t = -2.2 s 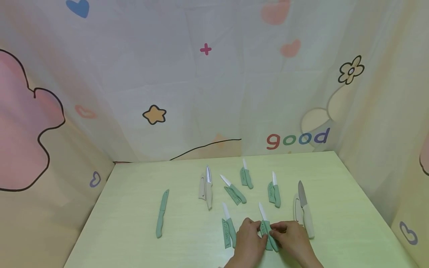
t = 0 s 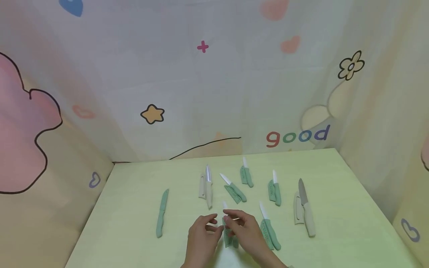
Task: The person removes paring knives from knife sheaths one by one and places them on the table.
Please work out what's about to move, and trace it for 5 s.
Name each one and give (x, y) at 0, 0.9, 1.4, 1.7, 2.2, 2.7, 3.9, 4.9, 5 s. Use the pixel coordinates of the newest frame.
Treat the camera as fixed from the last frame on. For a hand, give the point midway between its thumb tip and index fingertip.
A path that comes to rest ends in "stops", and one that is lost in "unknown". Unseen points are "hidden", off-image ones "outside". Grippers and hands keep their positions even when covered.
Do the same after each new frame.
green-handled paring knife with white blade: (161, 218) (161, 218) (161, 218) (161, 216) (161, 217) (162, 220) (166, 218) (183, 215) (185, 215)
green plastic knife sheath: (164, 200) (164, 200) (164, 200) (164, 200) (162, 202) (160, 203) (164, 199) (181, 194) (182, 194)
left hand: (221, 215) (179, 218) (164, 214) (163, 212) (163, 212) (163, 213) (169, 211) (187, 207) (188, 207)
right hand: (224, 209) (186, 212) (176, 208) (173, 210) (169, 214) (170, 215) (174, 211) (188, 210) (189, 209)

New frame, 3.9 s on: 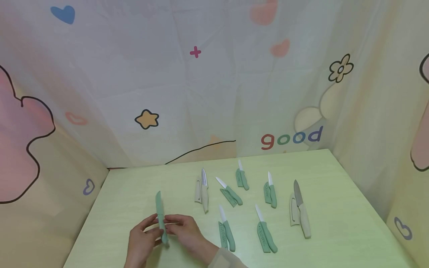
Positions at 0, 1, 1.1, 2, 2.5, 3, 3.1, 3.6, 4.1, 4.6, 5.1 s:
green-handled paring knife with white blade: (162, 223) (179, 219) (180, 219) (198, 216) (209, 216) (216, 218) (218, 218) (226, 219) (230, 219) (233, 220) (233, 221)
green plastic knife sheath: (159, 204) (176, 198) (177, 198) (196, 194) (206, 194) (213, 194) (215, 195) (224, 197) (227, 197) (230, 197) (231, 198)
left hand: (165, 215) (182, 212) (184, 211) (201, 209) (209, 208) (216, 209) (218, 209) (226, 211) (230, 212) (233, 213) (233, 214)
right hand: (170, 216) (183, 214) (185, 214) (201, 210) (210, 210) (217, 210) (219, 211) (227, 212) (231, 212) stops

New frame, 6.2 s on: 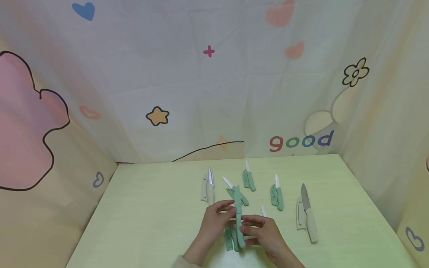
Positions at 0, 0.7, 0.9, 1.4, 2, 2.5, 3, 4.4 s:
green-handled paring knife with white blade: (239, 223) (239, 224) (239, 224) (239, 224) (238, 224) (238, 225) (238, 227) (237, 233)
left hand: (236, 201) (236, 193) (237, 193) (238, 192) (236, 193) (236, 193) (236, 192) (233, 188)
right hand: (240, 216) (240, 218) (240, 218) (240, 217) (239, 217) (238, 219) (238, 220) (238, 227)

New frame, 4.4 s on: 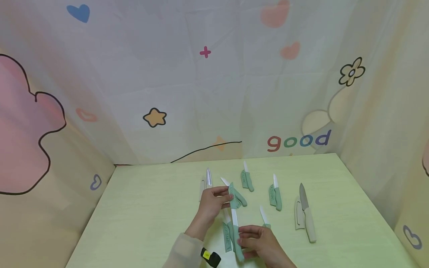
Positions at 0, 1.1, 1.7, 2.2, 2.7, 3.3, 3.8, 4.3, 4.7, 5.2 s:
green-handled paring knife with white blade: (236, 234) (235, 234) (237, 229) (238, 227) (238, 224) (237, 222) (236, 221) (234, 220) (228, 220) (219, 221)
green plastic knife sheath: (233, 196) (227, 194) (228, 201) (229, 207) (231, 212) (231, 217) (231, 221) (229, 225) (223, 226) (215, 228)
left hand: (231, 189) (228, 188) (228, 194) (229, 198) (231, 202) (231, 207) (231, 211) (230, 214) (224, 215) (217, 217)
right hand: (237, 228) (236, 229) (238, 225) (238, 223) (239, 219) (239, 218) (238, 216) (235, 216) (230, 216) (221, 220)

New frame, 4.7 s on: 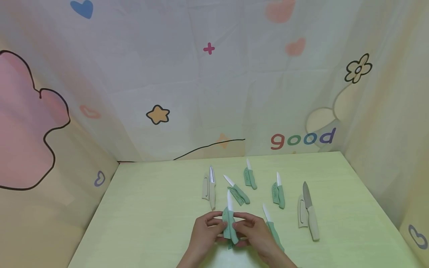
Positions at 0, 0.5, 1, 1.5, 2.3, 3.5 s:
green-handled paring knife with white blade: (231, 217) (222, 219) (212, 220) (202, 220) (193, 221) (194, 218)
green plastic knife sheath: (226, 223) (217, 226) (207, 227) (198, 227) (189, 228) (190, 224)
left hand: (227, 212) (220, 215) (210, 217) (201, 217) (191, 220) (192, 214)
right hand: (233, 214) (224, 218) (214, 219) (206, 219) (199, 220) (199, 216)

